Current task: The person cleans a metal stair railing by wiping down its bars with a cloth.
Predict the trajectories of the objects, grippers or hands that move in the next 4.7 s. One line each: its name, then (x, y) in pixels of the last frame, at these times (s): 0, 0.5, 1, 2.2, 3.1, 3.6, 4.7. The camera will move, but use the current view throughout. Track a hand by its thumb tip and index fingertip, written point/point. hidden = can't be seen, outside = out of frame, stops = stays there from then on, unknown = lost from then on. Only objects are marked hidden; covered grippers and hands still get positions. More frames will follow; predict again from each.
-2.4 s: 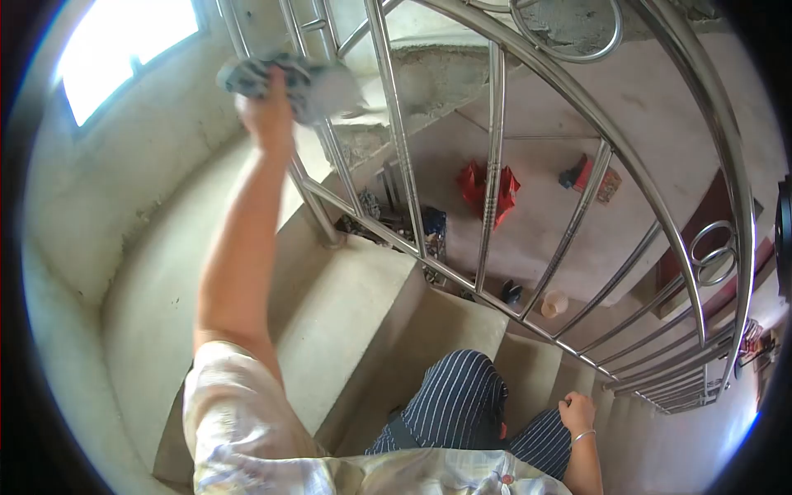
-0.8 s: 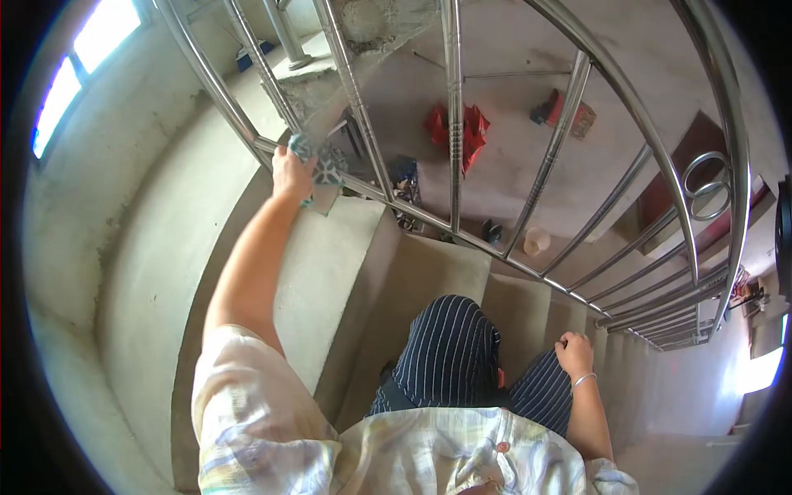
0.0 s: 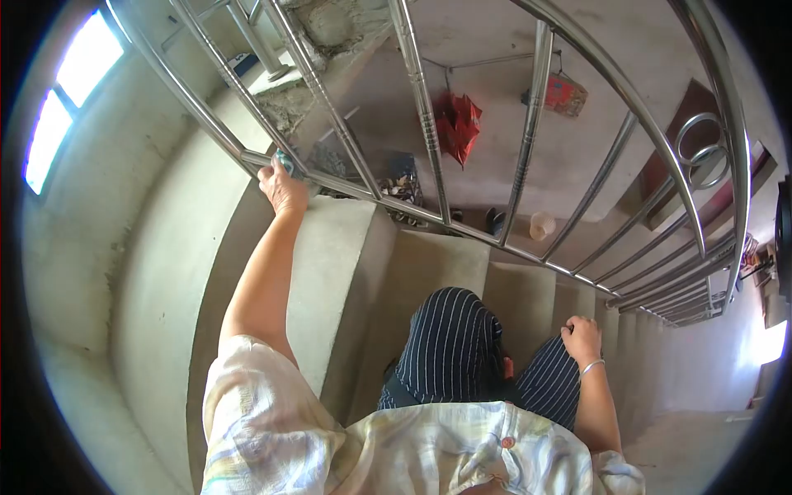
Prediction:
teal and white patterned cloth: (286, 166) (347, 186) (408, 242) (415, 45) (403, 6) (448, 197) (521, 203)
left hand: (292, 184)/(279, 159) (339, 192)/(344, 169) (386, 238)/(385, 217) (422, 45)/(405, 18) outside (458, 196)/(436, 188) (531, 218)/(524, 212)

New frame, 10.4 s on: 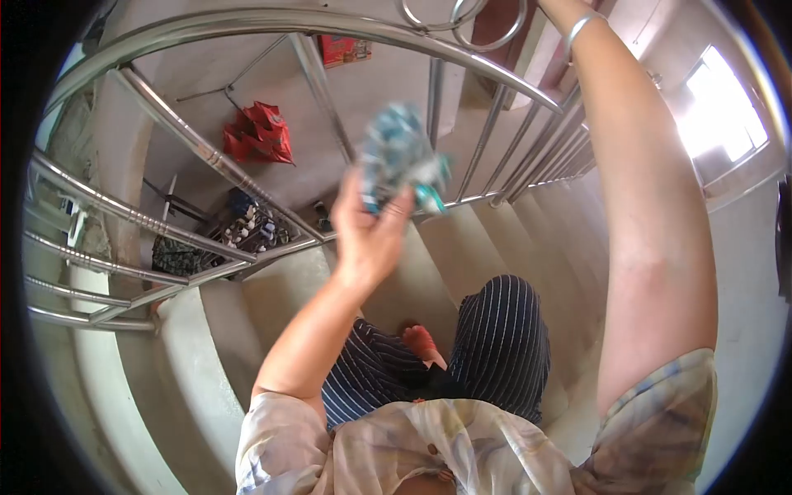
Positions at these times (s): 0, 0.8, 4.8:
teal and white patterned cloth: (400, 158) (345, 121) (457, 354)
left hand: (374, 180)/(356, 146) (354, 155)/(359, 134) (470, 363)/(465, 362)
right hand: outside outside (577, 80)/(573, 64)

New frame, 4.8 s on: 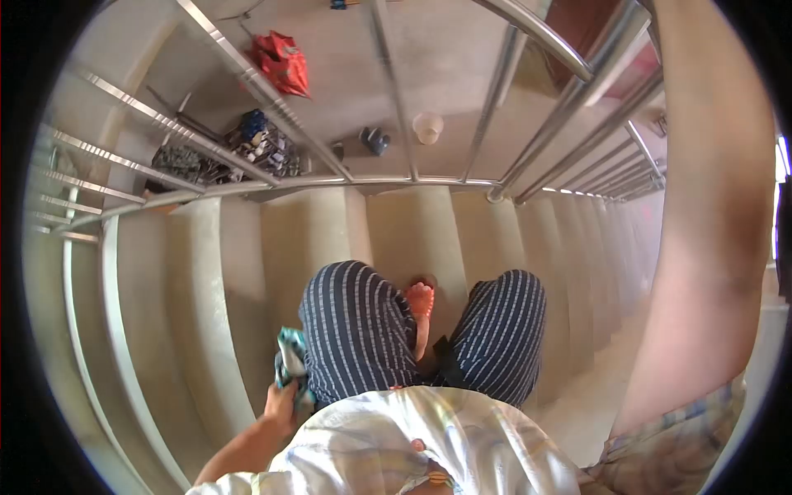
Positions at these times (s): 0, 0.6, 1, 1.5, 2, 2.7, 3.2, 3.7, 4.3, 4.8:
teal and white patterned cloth: (292, 363) hidden hidden hidden (280, 387) (307, 381) (163, 87) (326, 173) (268, 37) (337, 165)
left hand: (298, 380)/(302, 375) (353, 356)/(356, 352) (345, 364)/(350, 361) (329, 380)/(336, 376) (307, 379)/(317, 374) (302, 426)/(317, 411) (178, 142)/(178, 106) (325, 166)/(312, 141) (234, 25)/(225, 22) (330, 159)/(312, 151)
right hand: outside (529, 466)/(524, 462) (518, 465)/(515, 463) (503, 455)/(499, 454) (472, 442)/(466, 442) (484, 411)/(481, 413) (457, 356)/(457, 355) (439, 307)/(441, 304) (430, 309)/(434, 305) (436, 312)/(436, 308)

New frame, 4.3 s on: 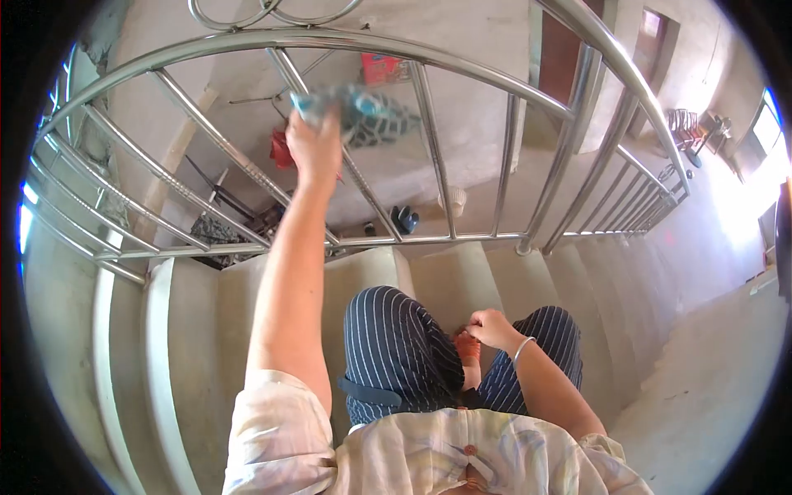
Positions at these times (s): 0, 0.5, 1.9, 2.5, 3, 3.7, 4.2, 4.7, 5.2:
teal and white patterned cloth: (353, 115) (390, 212) (448, 221) (459, 226) (517, 125) (504, 152) (497, 213) (515, 169) (434, 66)
left hand: (333, 104)/(323, 101) (385, 207)/(371, 202) (447, 226)/(440, 219) (490, 274)/(479, 224) (494, 384)/(492, 366) (482, 381)/(495, 364) (475, 370)/(487, 361) (480, 362)/(490, 344) (489, 357)/(493, 338)
right hand: (468, 329)/(471, 327) (474, 332)/(473, 330) (472, 336)/(474, 335) (479, 228)/(479, 217) (499, 131)/(506, 122) (500, 161)/(505, 157) (488, 212)/(497, 207) (507, 168)/(518, 157) (424, 90)/(429, 55)

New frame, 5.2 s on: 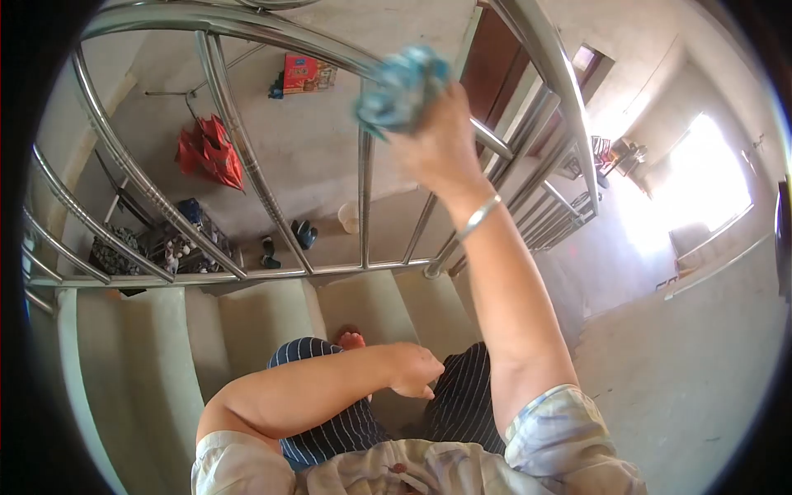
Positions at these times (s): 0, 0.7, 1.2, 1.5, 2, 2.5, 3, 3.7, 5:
teal and white patterned cloth: (401, 92) (307, 43) (471, 133) (494, 148) outside (575, 90) outside hidden (514, 152)
left hand: (431, 397)/(429, 376) (427, 388)/(426, 366) (428, 388)/(426, 364) (430, 382)/(431, 358) (432, 396)/(438, 370) (435, 394)/(444, 369) (428, 387)/(429, 364) (421, 371)/(426, 344) (430, 379)/(437, 352)
right hand: (382, 118)/(398, 78) (271, 98)/(297, 55) (454, 139)/(465, 126) (483, 151)/(491, 140) (505, 4)/outside (573, 62)/(563, 69) unknown

